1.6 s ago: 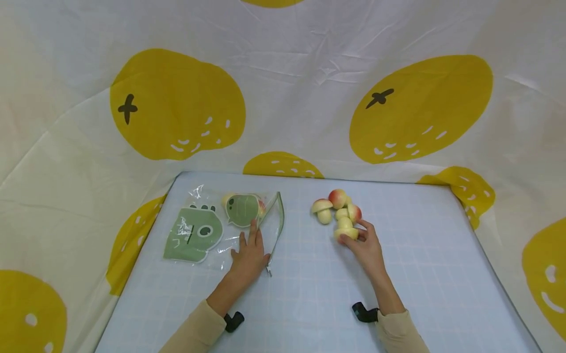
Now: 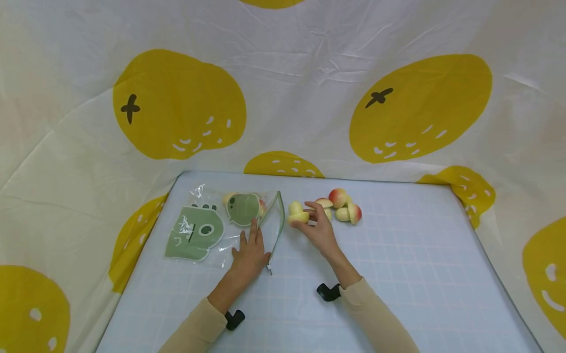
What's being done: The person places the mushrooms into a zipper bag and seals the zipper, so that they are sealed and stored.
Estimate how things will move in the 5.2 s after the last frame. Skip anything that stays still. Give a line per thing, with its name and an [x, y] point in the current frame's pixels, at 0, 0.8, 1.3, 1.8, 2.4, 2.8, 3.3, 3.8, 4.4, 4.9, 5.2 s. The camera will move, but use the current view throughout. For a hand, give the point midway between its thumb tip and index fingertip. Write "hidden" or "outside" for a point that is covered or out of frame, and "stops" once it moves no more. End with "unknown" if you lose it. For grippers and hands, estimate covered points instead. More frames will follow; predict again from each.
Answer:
cream toy mushroom with red-tipped cap: [297, 214] [278, 215] [274, 213] [271, 214] [266, 210] hidden hidden hidden hidden hidden hidden
right hand: [299, 214] [276, 215] [270, 214] [276, 216] [276, 214] [266, 216] [271, 217] [285, 219] [303, 216] [315, 214] [321, 213]

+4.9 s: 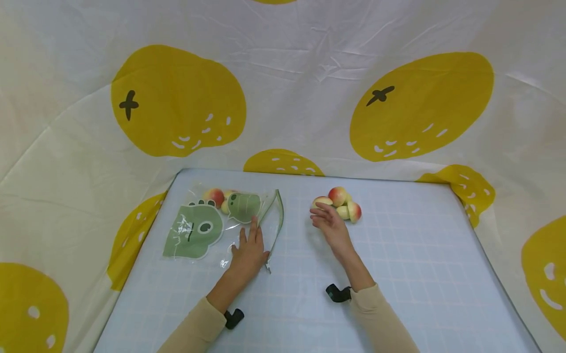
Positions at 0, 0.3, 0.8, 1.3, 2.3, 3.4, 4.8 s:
right hand: [315, 213] [321, 212] [338, 209] [352, 205] [357, 204] [354, 209] [355, 208]

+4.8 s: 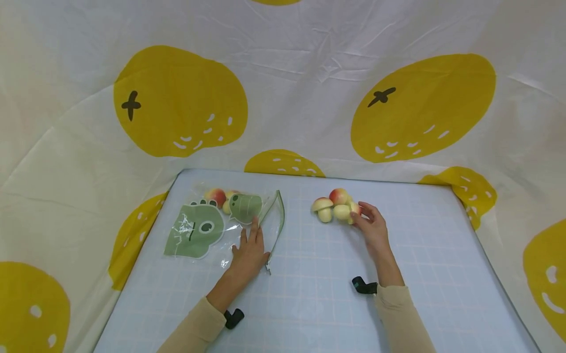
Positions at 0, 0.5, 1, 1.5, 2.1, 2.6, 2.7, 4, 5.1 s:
cream toy mushroom with red-tipped cap: [347, 212] [340, 210] [331, 208] [315, 207] [290, 211] [279, 214] [277, 214] [265, 215] hidden
right hand: [356, 209] [349, 206] [337, 206] [322, 205] [295, 209] [281, 211] [279, 211] [272, 218] [270, 216]

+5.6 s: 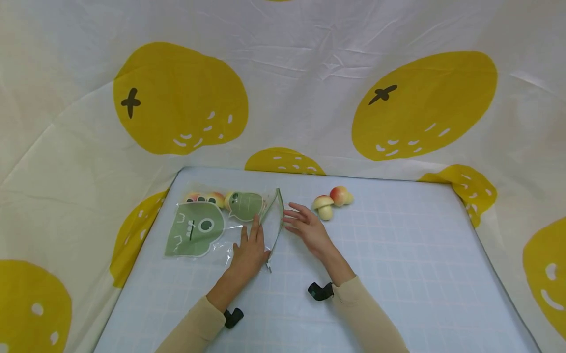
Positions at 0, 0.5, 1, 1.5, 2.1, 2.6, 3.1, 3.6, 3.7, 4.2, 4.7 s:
right hand: [288, 213] [309, 211] [327, 203] [340, 199] [349, 197] [347, 192] [345, 192] [350, 191] [351, 192] [358, 196] [358, 196]

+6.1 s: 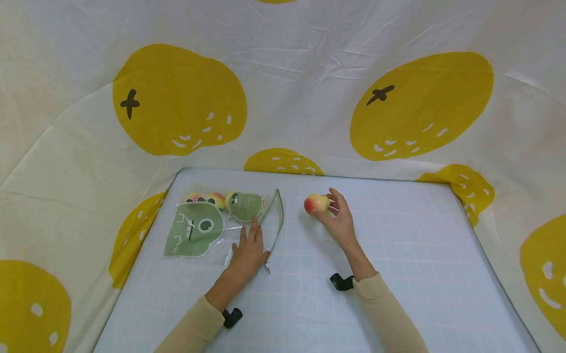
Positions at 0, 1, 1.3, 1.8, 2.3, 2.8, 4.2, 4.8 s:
cream toy mushroom with red-tipped cap: [317, 204] [284, 215] [280, 217] [279, 217] [276, 217] [273, 217] [262, 215] hidden
right hand: [322, 200] [285, 212] [280, 214] [278, 215] [279, 215] [280, 216] [269, 220] [266, 219]

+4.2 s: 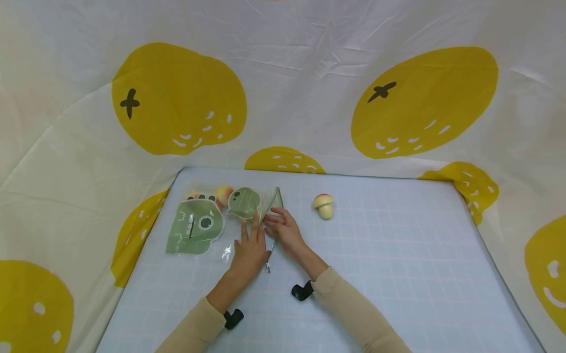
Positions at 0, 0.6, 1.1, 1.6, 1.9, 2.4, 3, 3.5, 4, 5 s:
right hand: [270, 219] [267, 218] [281, 213] [298, 210] [313, 207] [331, 204] [335, 203] [327, 202] stops

